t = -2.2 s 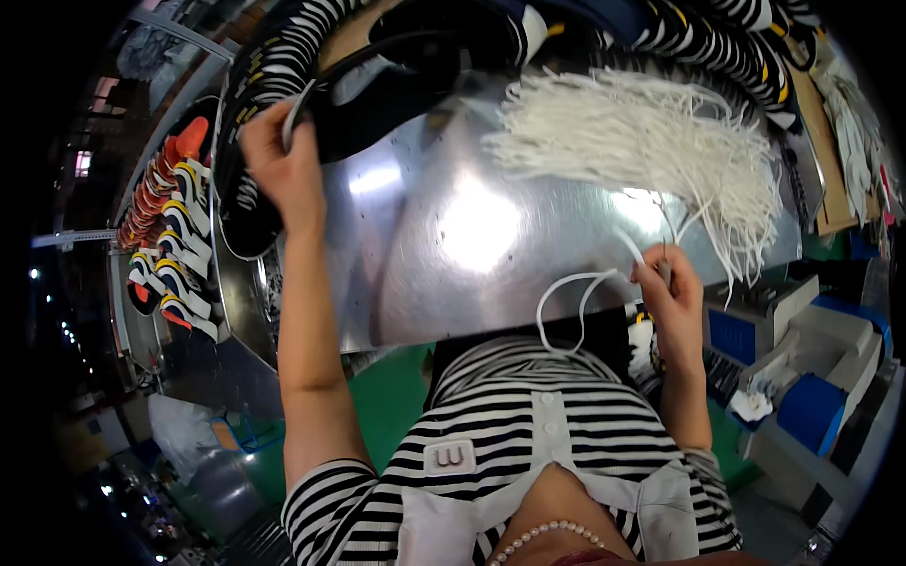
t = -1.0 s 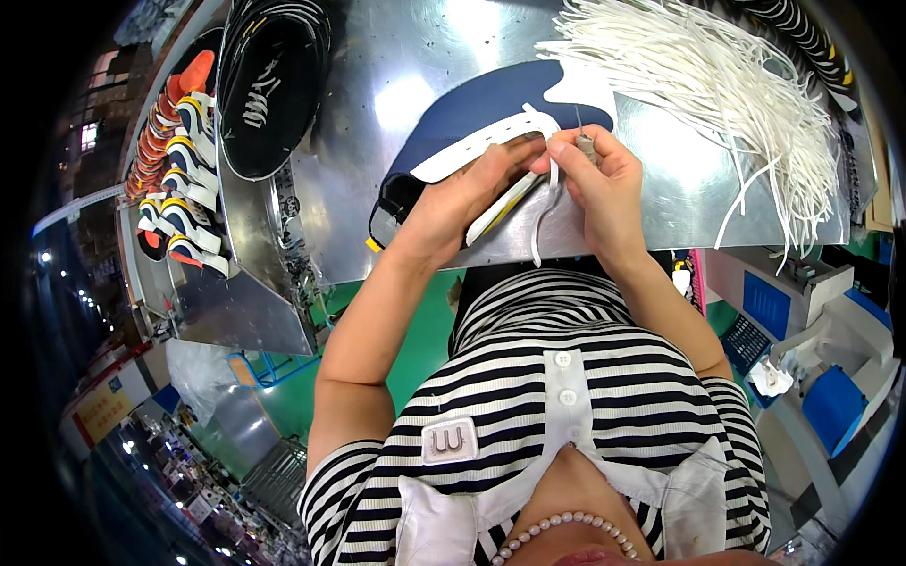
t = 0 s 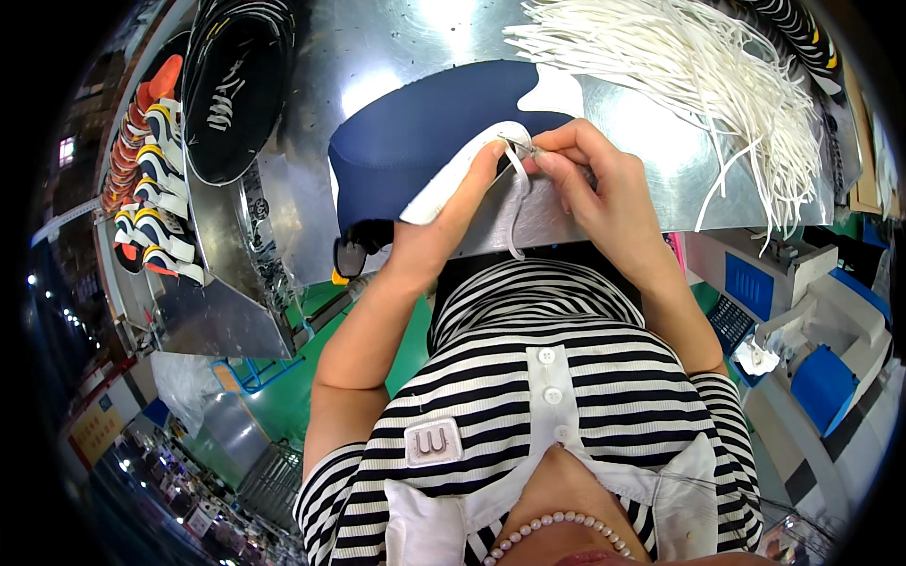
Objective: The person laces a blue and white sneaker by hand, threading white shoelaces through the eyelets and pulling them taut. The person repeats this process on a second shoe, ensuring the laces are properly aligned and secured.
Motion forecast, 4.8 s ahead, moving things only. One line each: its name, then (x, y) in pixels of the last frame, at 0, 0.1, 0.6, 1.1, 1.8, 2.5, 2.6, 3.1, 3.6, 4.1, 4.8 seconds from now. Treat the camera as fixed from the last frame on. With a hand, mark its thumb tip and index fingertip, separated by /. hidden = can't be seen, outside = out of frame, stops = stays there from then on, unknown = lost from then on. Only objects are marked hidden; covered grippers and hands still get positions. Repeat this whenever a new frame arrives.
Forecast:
navy and white sneaker upper: (453, 149) (444, 168) (455, 155) (435, 128) (392, 103) (454, 157) (463, 155) (467, 151) (456, 148) stops
white shoelace: (520, 184) (520, 184) (512, 203) (494, 188) (524, 144) (531, 166) (530, 161) (528, 144) (517, 152) (523, 152) (520, 143)
lacing awl with wrapped handle: (535, 150) (536, 154) (622, 115) (578, 153) (585, 231) (571, 127) (565, 101) (563, 92) (533, 131) (545, 109) (536, 106)
left hand: (501, 156)/(496, 141) (507, 162)/(504, 147) (459, 139)/(479, 148) (476, 168)/(465, 148) (448, 115)/(430, 91) (477, 175)/(464, 148) (489, 168)/(474, 140) (517, 146)/(485, 150) (511, 153)/(482, 155) (489, 144)/(479, 135) (503, 151)/(481, 155)
right hand: (540, 160)/(541, 151) (537, 161)/(542, 152) (575, 136)/(589, 88) (547, 144)/(539, 149) (559, 240)/(559, 234) (541, 140)/(531, 118) (531, 114)/(523, 94) (535, 93)/(532, 78) (499, 145)/(505, 151) (502, 112)/(513, 133) (492, 114)/(509, 132)

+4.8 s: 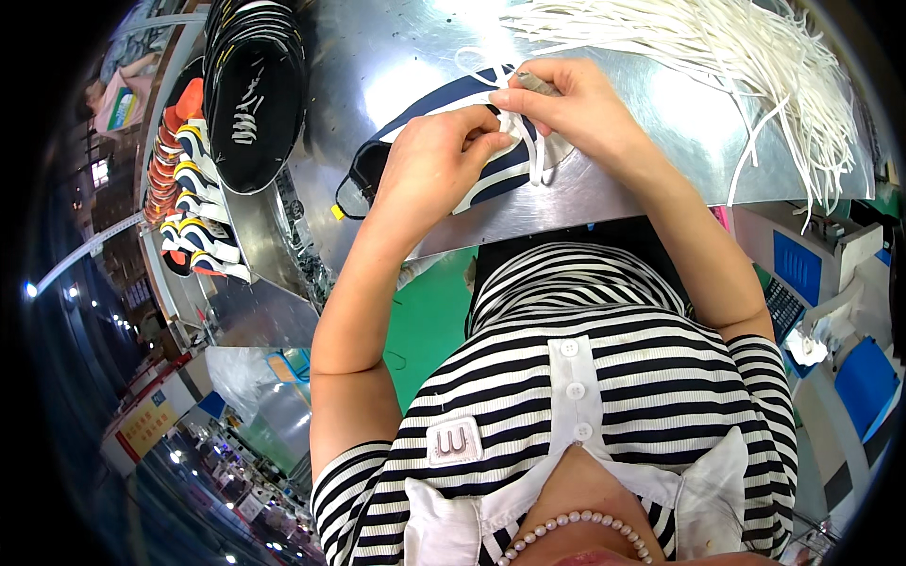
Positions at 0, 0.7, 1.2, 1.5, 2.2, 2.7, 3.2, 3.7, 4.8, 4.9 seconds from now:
navy and white sneaker upper: (464, 141) (468, 139) (442, 128) (452, 120) (467, 128) (516, 120) (502, 120) (494, 134) (501, 122) (497, 123)
white shoelace: (527, 125) (519, 116) (486, 107) (545, 189) (522, 186) (378, 149) (557, 126) (546, 131) (548, 139) (540, 143)
lacing awl with wrapped handle: (535, 85) (555, 154) (609, 132) (611, 78) (610, 85) (668, 97) (596, 115) (580, 83) (553, 116) (537, 110)
left hand: (511, 135)/(491, 140) (506, 129)/(488, 137) (483, 166)/(492, 146) (493, 151)/(491, 144) (485, 130)/(488, 126) (221, 226)/(218, 225) (516, 101)/(512, 90) (507, 90)/(512, 117) (536, 129)/(528, 111) (529, 121)/(529, 111)
right hand: (489, 98)/(513, 115) (540, 154)/(550, 153) (594, 134)/(595, 114) (562, 97)/(578, 58) (560, 94)/(585, 74) (628, 88)/(634, 76) (559, 106)/(551, 89) (540, 96)/(552, 73) (560, 126)/(564, 120) (551, 119)/(558, 106)

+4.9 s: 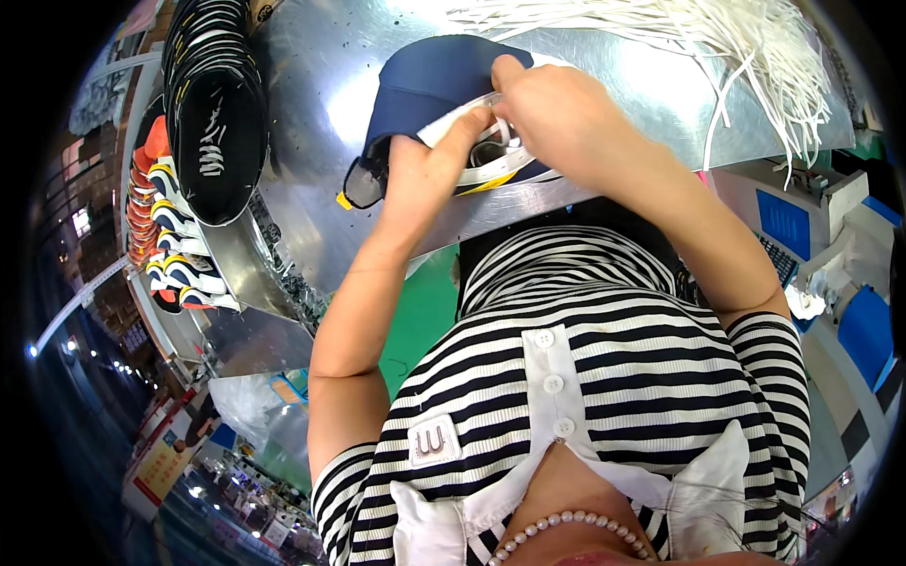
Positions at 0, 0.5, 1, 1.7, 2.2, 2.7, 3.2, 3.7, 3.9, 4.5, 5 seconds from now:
navy and white sneaker upper: (456, 120) (464, 118) (464, 134) (476, 129) (481, 127) (482, 133) (473, 150) (469, 168) (467, 171) (479, 164) (485, 139)
white shoelace: (503, 134) (515, 137) (487, 138) (498, 119) (507, 126) (478, 149) (516, 165) (524, 167) (522, 170) (511, 177) (522, 136)
lacing awl with wrapped handle: (495, 100) (505, 61) (513, 49) (551, 160) (538, 158) (496, 149) (527, 136) (510, 109) (525, 106) (521, 146) (580, 123)
left hand: (488, 114)/(487, 103) (495, 114)/(486, 97) (388, 192)/(380, 181) (490, 148)/(456, 125) (503, 162)/(476, 142) (503, 177)/(489, 172) (513, 189)/(491, 187) (490, 154)/(448, 125) (497, 158)/(454, 124) (488, 153)/(461, 122) (481, 128)/(439, 83)
right hand: (510, 109)/(517, 93) (505, 78)/(512, 63) (517, 64)/(518, 47) (540, 165)/(543, 148) (545, 167)/(542, 153) (503, 159)/(489, 145) (513, 135)/(497, 115) (482, 129)/(480, 123) (499, 130)/(496, 116) (526, 152)/(534, 143) (550, 137)/(568, 109)

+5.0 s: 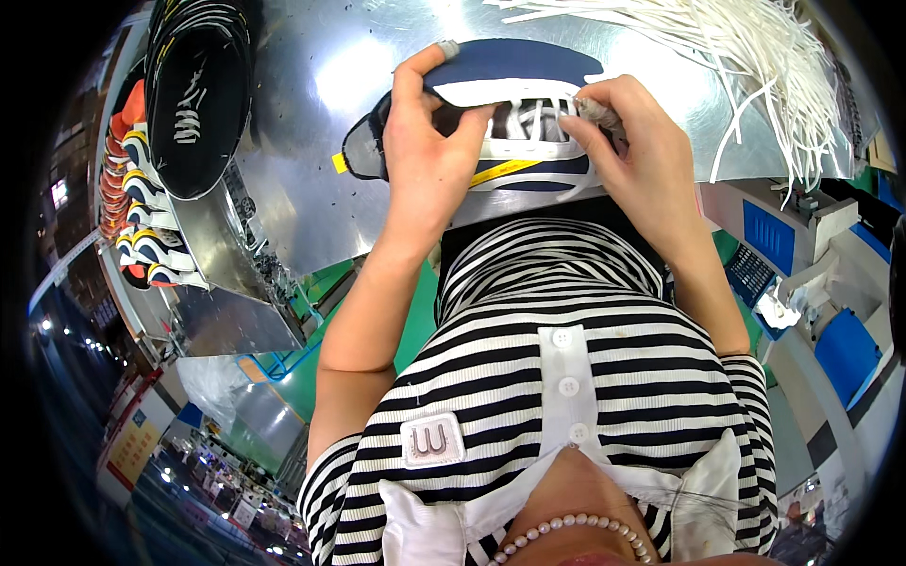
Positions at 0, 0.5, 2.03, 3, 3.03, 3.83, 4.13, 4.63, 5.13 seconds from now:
navy and white sneaker upper: (495, 119) (507, 112) (494, 84) (503, 87) (502, 86) (503, 94) (470, 95) (473, 96) (488, 99)
white shoelace: (535, 120) (533, 117) (546, 85) (561, 76) (560, 75) (550, 137) (527, 153) (525, 129) (543, 109)
lacing awl with wrapped handle: (600, 116) (636, 107) (606, 71) (608, 142) (607, 141) (731, 117) (659, 99) (553, 91) (610, 69)
left hand: (493, 107)/(451, 54) (509, 169)/(500, 125) (510, 107)/(513, 83) (560, 126)/(522, 114) (560, 127)/(522, 115) (532, 154)/(516, 149) (507, 149)/(505, 141) (519, 149)/(511, 138) (533, 143)/(504, 87)
right hand: (566, 125)/(588, 99) (597, 138)/(606, 120) (565, 72)/(575, 59) (599, 146)/(602, 136) (599, 146)/(602, 137) (661, 119)/(651, 80) (540, 129)/(531, 111) (529, 104)/(521, 82) (572, 74)/(562, 62)

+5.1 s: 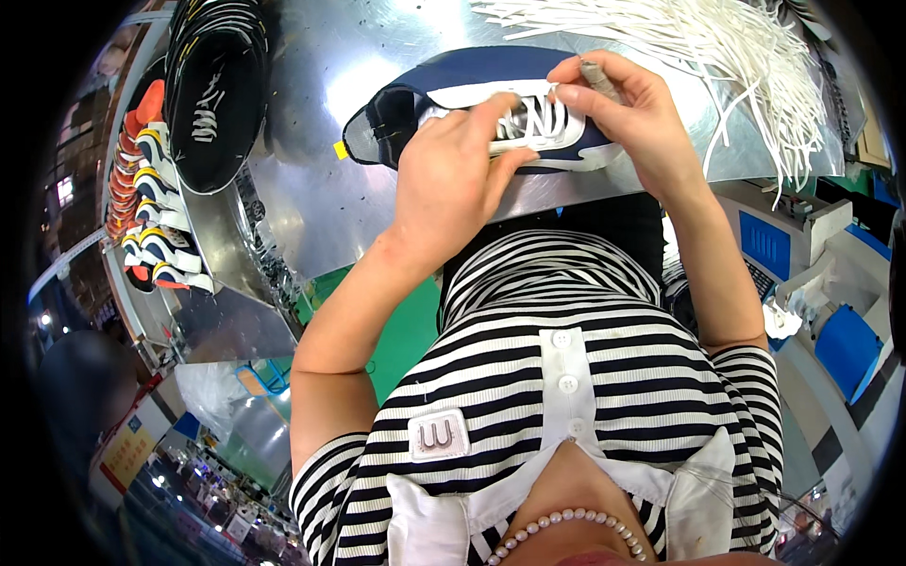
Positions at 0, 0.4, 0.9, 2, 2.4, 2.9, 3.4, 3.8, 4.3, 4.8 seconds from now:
navy and white sneaker upper: (488, 110) (477, 126) (477, 125) (484, 127) (475, 126) (482, 124) (488, 124) (506, 110) (498, 111) (491, 110)
white shoelace: (538, 119) (528, 127) (527, 130) (531, 134) (505, 143) (519, 133) (506, 134) (496, 130) (520, 119) (517, 88)
lacing awl with wrapped handle: (599, 81) (543, 73) (559, 108) (556, 105) (560, 98) (565, 91) (525, 130) (528, 221) (593, 154) (566, 107)
left hand: (530, 151)/(502, 99) (513, 108)/(465, 80) (506, 116)/(475, 87) (514, 120)/(474, 89) (486, 117)/(472, 90) (496, 120)/(473, 77) (497, 120)/(474, 80) (483, 79)/(468, 62) (489, 158)/(466, 115) (491, 132)/(475, 110)
right hand: (564, 87)/(555, 76) (513, 91)/(509, 84) (548, 109)/(554, 106) (551, 110)/(557, 104) (496, 103)/(507, 83) (541, 95)/(543, 72) (533, 134)/(503, 111) (505, 198)/(496, 189) (555, 158)/(553, 152) (526, 113)/(529, 109)

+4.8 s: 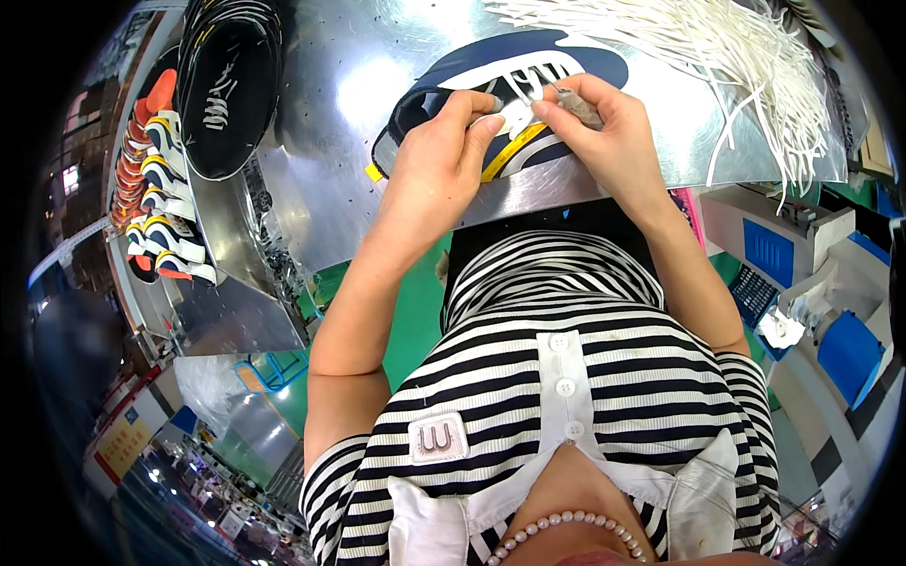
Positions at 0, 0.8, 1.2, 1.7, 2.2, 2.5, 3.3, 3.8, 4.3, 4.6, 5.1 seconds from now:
navy and white sneaker upper: (503, 106) (502, 103) (506, 100) (520, 137) (494, 162) (311, 173) (237, 105) stops
white shoelace: (528, 88) (533, 94) (545, 89) (557, 133) (520, 154) (449, 133) (231, 112) stops
lacing awl with wrapped handle: (576, 106) (572, 106) (578, 140) (586, 71) (531, 77) (623, 90) (683, 139) (671, 127) (672, 141) (673, 152) (566, 79)
navy and white sneaker upper: hidden hidden hidden hidden hidden outside hidden outside (224, 155) (415, 66) (457, 93)
white shoelace: hidden hidden hidden hidden hidden hidden (711, 108) (695, 101) (660, 162) (630, 208) (542, 120)
left hand: (503, 128)/(487, 106) (526, 134)/(501, 113) (528, 137)/(516, 114) (526, 172)/(519, 148) (442, 228)/(430, 203) (342, 186)/(312, 150) outside (353, 15)/outside (341, 57)/(309, 34) (554, 125)/(542, 90) (492, 68)/(502, 102)
right hand: (537, 111)/(540, 107) (545, 106)/(553, 94) (561, 142)/(569, 141) (576, 78)/(573, 56) (523, 83)/(519, 67) (607, 101)/(603, 79) (697, 156)/(687, 131) (669, 135)/(665, 116) unknown

